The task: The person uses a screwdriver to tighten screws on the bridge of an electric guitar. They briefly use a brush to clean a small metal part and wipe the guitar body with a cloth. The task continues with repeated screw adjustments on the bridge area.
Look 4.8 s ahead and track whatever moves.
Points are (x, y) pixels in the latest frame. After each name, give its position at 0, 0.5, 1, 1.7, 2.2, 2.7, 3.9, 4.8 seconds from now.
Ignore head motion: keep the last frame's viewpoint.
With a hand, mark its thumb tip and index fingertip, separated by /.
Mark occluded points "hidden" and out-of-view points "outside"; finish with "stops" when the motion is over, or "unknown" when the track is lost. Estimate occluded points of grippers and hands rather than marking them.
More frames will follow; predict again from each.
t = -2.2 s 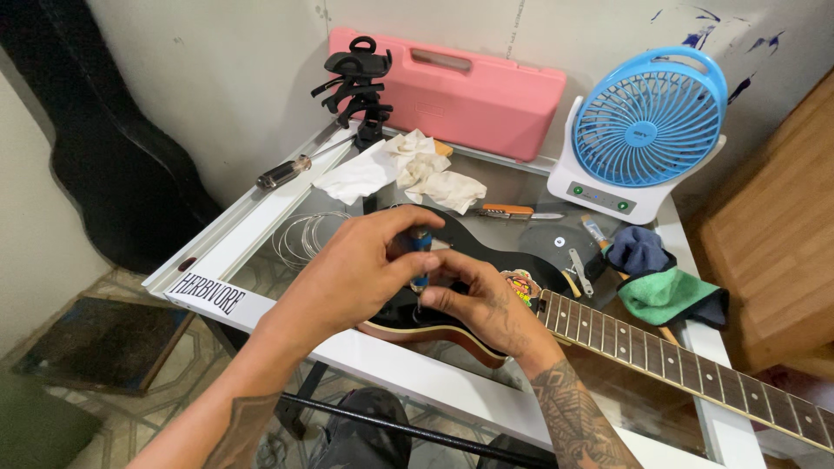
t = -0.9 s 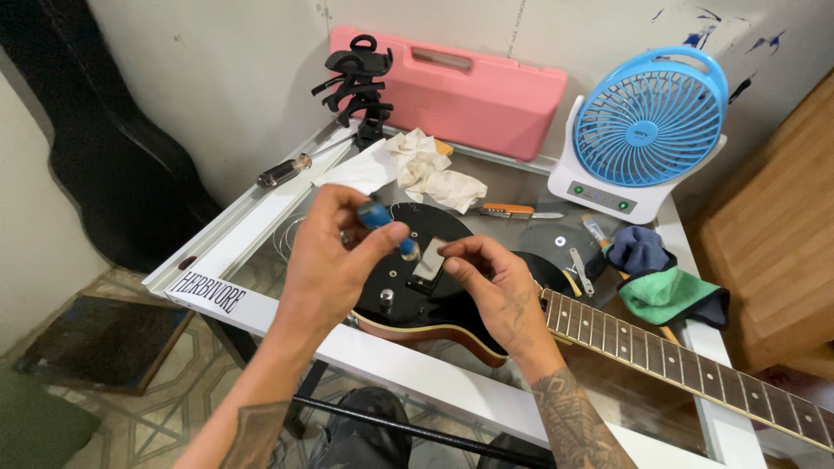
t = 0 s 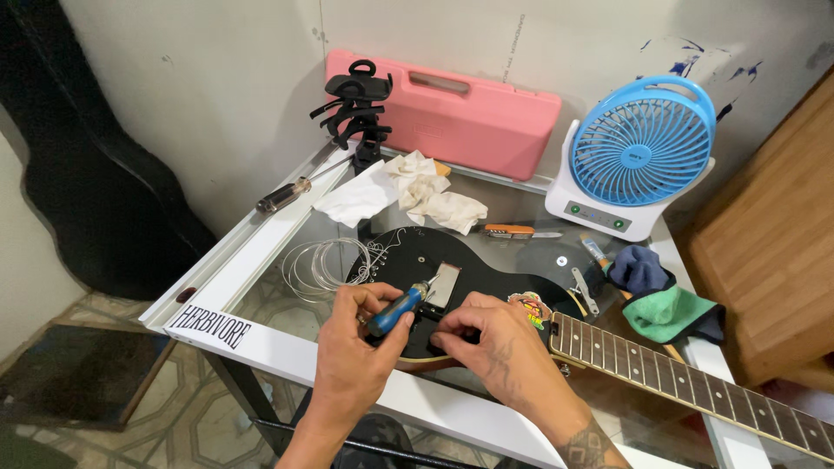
blue-handled screwdriver: (397, 310) (399, 308) (398, 309) (397, 317) (399, 316) (398, 316) (413, 291) (501, 258)
left hand: (408, 316)/(377, 309) (408, 315)/(378, 308) (408, 315)/(380, 309) (405, 324)/(378, 314) (405, 325)/(381, 318) (402, 325)/(379, 315) (419, 291)/(407, 270) (528, 258)/(525, 226)
right hand: (437, 343)/(442, 333) (441, 338)/(439, 332) (508, 297)/(497, 287) (567, 272)/(558, 262) (560, 275)/(554, 265) (585, 244)/(579, 236) (518, 269)/(518, 262) (503, 282)/(493, 275)

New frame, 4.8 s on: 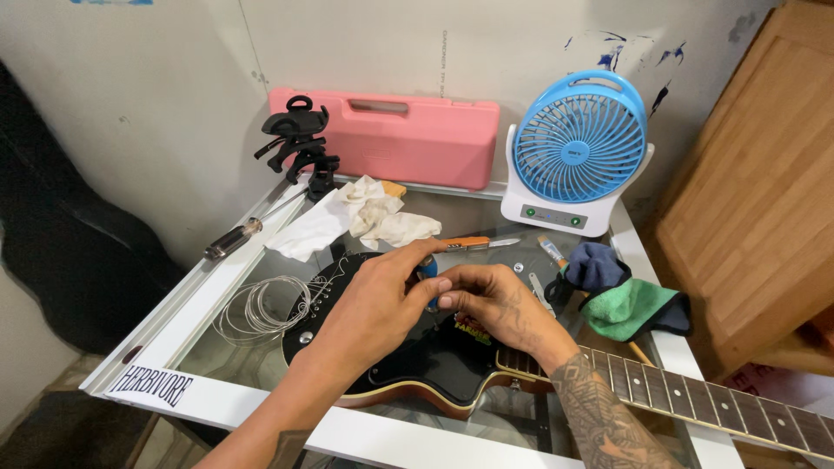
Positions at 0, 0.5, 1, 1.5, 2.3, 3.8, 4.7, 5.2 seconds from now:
left hand: (442, 279)/(442, 245) (443, 282)/(446, 245) (454, 291)/(432, 266) (445, 279)/(445, 262) (443, 276)/(441, 256) (447, 276)/(425, 272) (443, 273)/(421, 266) (441, 282)/(443, 262)
right hand: (441, 301)/(434, 294) (441, 304)/(437, 298) (438, 314)/(440, 310) (433, 315)/(429, 302) (435, 312)/(427, 298) (433, 310)/(422, 306) (431, 301)/(425, 295) (423, 312)/(428, 296)

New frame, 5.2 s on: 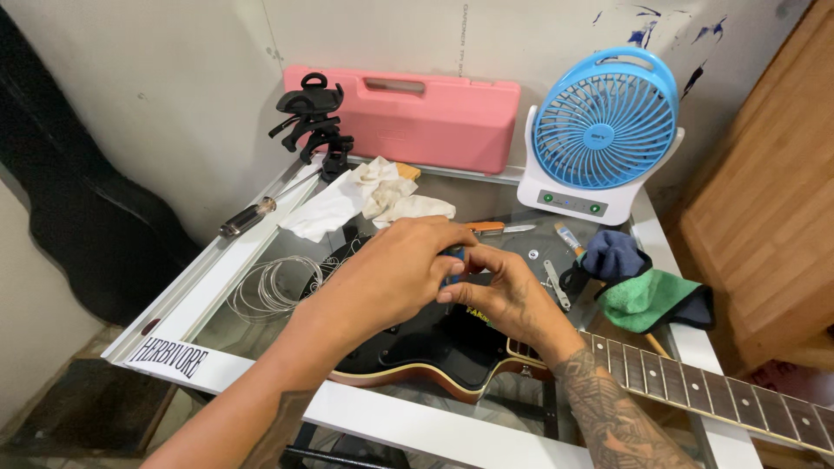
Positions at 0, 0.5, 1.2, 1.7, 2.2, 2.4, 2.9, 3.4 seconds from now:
blue-handled screwdriver: (452, 267) (448, 262) (447, 266) (460, 251) (448, 264) stops
left hand: (463, 264)/(465, 244) (467, 262)/(442, 252) (456, 265)/(462, 245) (486, 270)/(441, 247) (452, 258)/(457, 241) (461, 251)/(434, 239) (462, 257)/(462, 237) (470, 261)/(456, 235)
right hand: (441, 295)/(446, 279) (446, 292)/(440, 276) (446, 288)/(440, 277) (440, 292)/(443, 265) (440, 287)/(439, 270) (444, 285)/(440, 257) (447, 287)/(447, 242) (436, 292)/(445, 274)

